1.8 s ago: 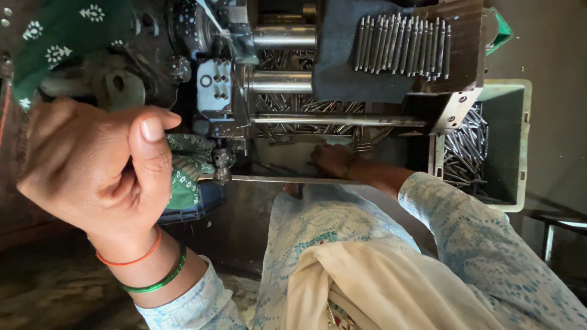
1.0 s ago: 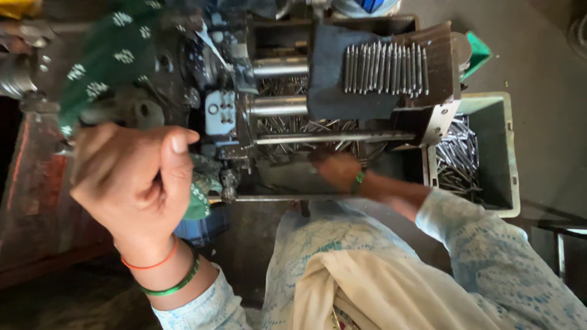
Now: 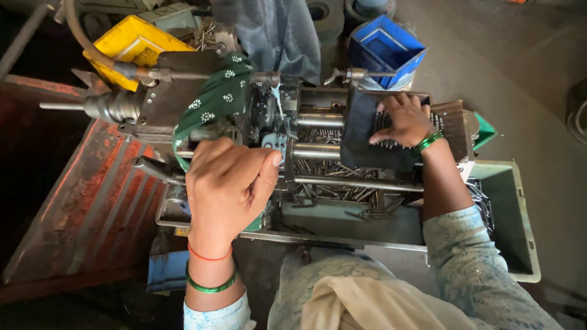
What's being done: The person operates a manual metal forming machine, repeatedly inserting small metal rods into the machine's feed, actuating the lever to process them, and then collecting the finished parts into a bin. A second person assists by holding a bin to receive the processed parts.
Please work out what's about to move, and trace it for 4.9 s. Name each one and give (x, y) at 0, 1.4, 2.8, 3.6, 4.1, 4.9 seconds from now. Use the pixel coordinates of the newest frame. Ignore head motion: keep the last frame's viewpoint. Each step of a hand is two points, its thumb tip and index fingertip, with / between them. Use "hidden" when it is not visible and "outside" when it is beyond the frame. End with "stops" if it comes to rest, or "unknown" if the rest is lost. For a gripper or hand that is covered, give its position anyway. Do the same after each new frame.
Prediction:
small steel rod: (379, 123) (314, 126) hidden hidden hidden hidden
bunch of loose steel rods: (330, 174) (330, 174) (330, 174) (330, 174) (330, 174) (339, 153)
left hand: (278, 150)/(270, 162) (269, 165)/(256, 180) (271, 160)/(261, 172) (274, 151)/(265, 163) (279, 147)/(275, 155) (278, 146)/(277, 155)
right hand: (371, 144)/(380, 109) (320, 119)/(324, 119) (301, 127)/(290, 107) (314, 174)/(309, 175) (291, 217)/(284, 209) (292, 181)/(286, 162)

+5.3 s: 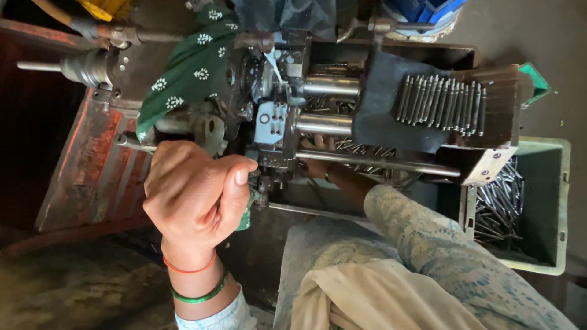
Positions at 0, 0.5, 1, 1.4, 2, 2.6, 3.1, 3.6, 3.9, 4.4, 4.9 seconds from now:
bunch of loose steel rods: (353, 149) (365, 156) (337, 180) (337, 180) (337, 180) (350, 166) (341, 163) (326, 167) (318, 168) (319, 180) (351, 162)
left hand: (241, 157)/(244, 166) (243, 157)/(244, 171) (246, 158)/(245, 171) (243, 169)/(239, 182) (235, 172)/(238, 182) (247, 162)/(244, 175) (242, 155)/(240, 168) (251, 162)/(247, 172) (252, 168)/(245, 177) (247, 171)/(242, 183) (245, 169)/(241, 180)
right hand: (303, 170)/(297, 153) (325, 149)/(325, 141) (294, 184)/(288, 169) (299, 192)/(298, 177) (303, 187)/(301, 181) (328, 153)/(331, 148) (325, 152)/(329, 143) (302, 167)/(293, 150) (301, 169)/(291, 149) (302, 169)/(294, 156) (353, 122)/(358, 108)

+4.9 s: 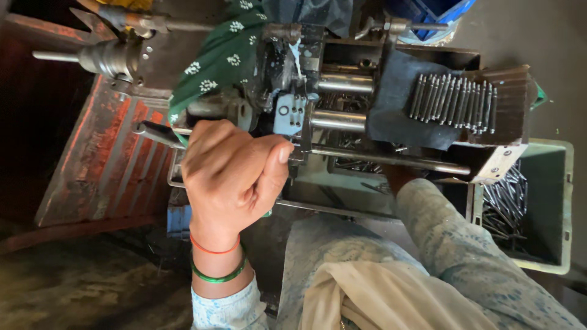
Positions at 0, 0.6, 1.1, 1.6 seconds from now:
bunch of loose steel rods: (371, 147) (383, 144) (376, 145) (385, 136)
left hand: (285, 138)/(280, 150) (286, 132)/(281, 146) (287, 132)/(283, 144) (282, 125)/(280, 136)
right hand: (361, 119)/(367, 107) (330, 128)/(332, 119) (331, 134)/(332, 128) (351, 133)/(352, 129)

